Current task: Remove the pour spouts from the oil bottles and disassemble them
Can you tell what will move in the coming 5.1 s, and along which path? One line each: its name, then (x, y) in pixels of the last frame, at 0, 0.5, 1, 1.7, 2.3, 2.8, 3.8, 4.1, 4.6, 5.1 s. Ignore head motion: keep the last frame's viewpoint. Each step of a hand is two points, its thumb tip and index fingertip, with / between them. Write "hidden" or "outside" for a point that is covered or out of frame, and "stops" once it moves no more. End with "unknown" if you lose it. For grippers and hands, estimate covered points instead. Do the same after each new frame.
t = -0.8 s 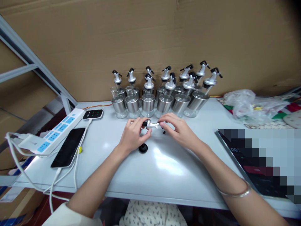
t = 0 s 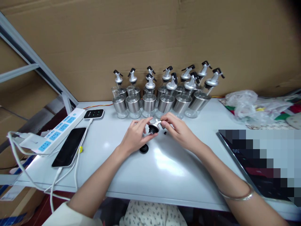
silver pour spout body: (156, 124) (156, 127) (154, 126) (153, 127) (150, 124) (147, 121) (146, 119) (147, 122) (149, 123) (149, 124)
black round stopper: (153, 130) (153, 132) (152, 131) (150, 131) (148, 128) (145, 126) (142, 125) (145, 127) stops
small black spout cap: (165, 133) (165, 133) (165, 133) (165, 133) (165, 133) (165, 133) (165, 137) (165, 143) stops
small black spout cap: (161, 121) (161, 120) (160, 121) (160, 123) hidden hidden hidden hidden (167, 143) (168, 143)
left hand: (157, 133)/(153, 119) (157, 136)/(156, 126) (154, 131)/(156, 123) (156, 135)/(156, 125) (154, 131)/(153, 126) (150, 128)/(149, 123) (149, 125)/(147, 122) (151, 128)/(149, 124) stops
right hand: (162, 121)/(162, 126) (163, 120)/(164, 129) (162, 121)/(165, 132) (160, 124)/(160, 127) (164, 120)/(165, 125) (169, 126)/(172, 131) (164, 136)/(166, 141) (163, 142)/(167, 146) (163, 140)/(168, 144) (164, 142)/(166, 144)

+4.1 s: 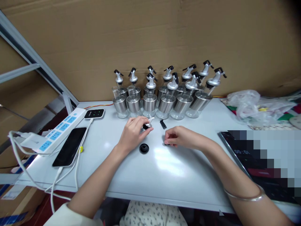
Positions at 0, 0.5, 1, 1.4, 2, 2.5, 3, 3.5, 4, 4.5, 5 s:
silver pour spout body: (148, 122) (150, 124) (150, 124) (151, 126) (159, 122) (162, 129) (159, 128) (153, 125) (150, 127) (149, 126) (137, 119)
black round stopper: (145, 127) (147, 129) (147, 129) (154, 126) (165, 122) (167, 128) (165, 128) (159, 126) (156, 128) (156, 128) (161, 124)
left hand: (152, 128)/(149, 124) (153, 129)/(150, 126) (153, 129)/(150, 126) (155, 131)/(151, 129) (155, 130)/(157, 128) (161, 135)/(158, 127) (158, 133)/(153, 131) (150, 124)/(146, 132) (147, 121)/(138, 133) (147, 119)/(136, 131) (136, 112)/(128, 125)
right hand: (164, 142)/(168, 146) (163, 141)/(169, 145) (165, 143)/(167, 144) (163, 135)/(169, 140) (163, 124)/(163, 122) (163, 119)/(171, 134) (162, 121)/(168, 137) (157, 126)/(159, 136) (156, 131)/(155, 130) (157, 131)/(154, 128) (164, 126)/(160, 124)

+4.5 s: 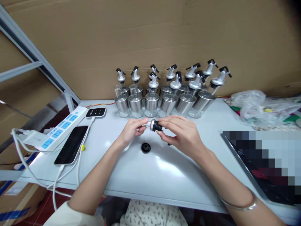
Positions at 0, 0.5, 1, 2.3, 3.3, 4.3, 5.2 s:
silver pour spout body: (151, 125) (140, 118) (139, 117) (141, 120) stops
black round stopper: (158, 127) (164, 124) (156, 141) (153, 153) stops
glass oil bottle with steel sleeve: (151, 104) (151, 104) (151, 104) (149, 104) (151, 130) (147, 127) (152, 96)
silver pour spout with black stopper: (153, 82) (153, 82) (153, 82) (152, 81) (149, 86) (177, 79) (172, 83)
black spout lever: (155, 75) (155, 75) (155, 75) (153, 75) (151, 75) (186, 65) (173, 80)
left hand: (149, 118)/(138, 130) (138, 111)/(130, 124) (139, 119)/(139, 119) (139, 120)/(141, 121) (164, 142)/(158, 128) (150, 139)/(157, 129) (119, 112)/(112, 100)
right hand: (160, 130)/(157, 128) (166, 126)/(163, 123) (162, 143)/(155, 141) (149, 84)/(155, 72) (127, 76)/(138, 75) (160, 66)/(166, 68) (156, 82)/(160, 84)

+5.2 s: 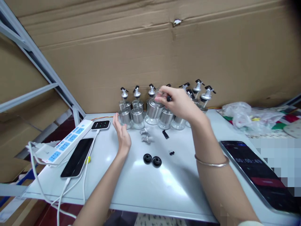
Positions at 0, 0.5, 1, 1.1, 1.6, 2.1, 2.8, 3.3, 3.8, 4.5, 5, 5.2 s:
silver pour spout with black stopper: (168, 100) (160, 108) (155, 127) (158, 138) (154, 142) (156, 148) (157, 148) (159, 150) (152, 145) stops
black spout lever: (169, 98) (159, 106) (165, 122) (165, 134) (157, 137) (158, 142) (160, 142) (167, 131) (170, 132) (168, 134) stops
left hand: (124, 124)/(118, 114) (128, 125)/(121, 116) (155, 136)/(146, 119) (161, 142)/(159, 127) (155, 146)/(154, 147) (159, 150)/(152, 152) (158, 150)/(153, 152) (162, 148)/(155, 154) (155, 142)/(150, 149) stops
right hand: (156, 99)/(159, 101) (153, 107)/(152, 104) (151, 117)/(157, 121) (153, 129)/(157, 130) (151, 142)/(159, 144) (153, 142)/(161, 145) (154, 141)/(162, 144) (171, 125)/(173, 136) (176, 133)/(171, 136) (171, 134)/(163, 135) (168, 135)/(163, 133) (167, 135)/(162, 134)

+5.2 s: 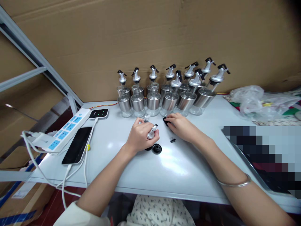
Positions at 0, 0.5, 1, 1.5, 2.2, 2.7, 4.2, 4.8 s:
black spout lever: (167, 120) (169, 123) (167, 123) (167, 123) (167, 125) (167, 125) (170, 127) (170, 126)
left hand: (156, 129)/(150, 137) (157, 129)/(151, 137) (157, 130)/(151, 137) (157, 131)/(152, 137) (157, 130)/(152, 136) (157, 131)/(152, 137) (157, 131)/(152, 137) (162, 132)/(156, 136)
right hand: (168, 123)/(163, 122) (173, 121)/(166, 122) (170, 122)/(164, 123) (168, 123)/(164, 126) (172, 128)/(165, 126) (171, 127)/(165, 125) (175, 125)/(165, 127) (160, 122)/(168, 132)

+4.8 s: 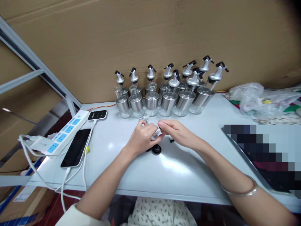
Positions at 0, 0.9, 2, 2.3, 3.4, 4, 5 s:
small black spout cap: (171, 141) (172, 142) (172, 147) (173, 147) (172, 150) hidden hidden
small black spout cap: (173, 140) (174, 143) (174, 147) (175, 148) hidden hidden hidden
left hand: (160, 133)/(155, 137) (171, 141)/(164, 143) (172, 142)/(165, 144) (171, 142)/(165, 144) (171, 141)/(166, 144) (171, 141)/(165, 143) (169, 138)/(163, 141)
right hand: (158, 122)/(167, 133) (172, 138)/(173, 141) (167, 144)/(172, 146) (168, 148)/(172, 146) (169, 152)/(173, 148) (170, 152)/(173, 147) (169, 143)/(171, 144)

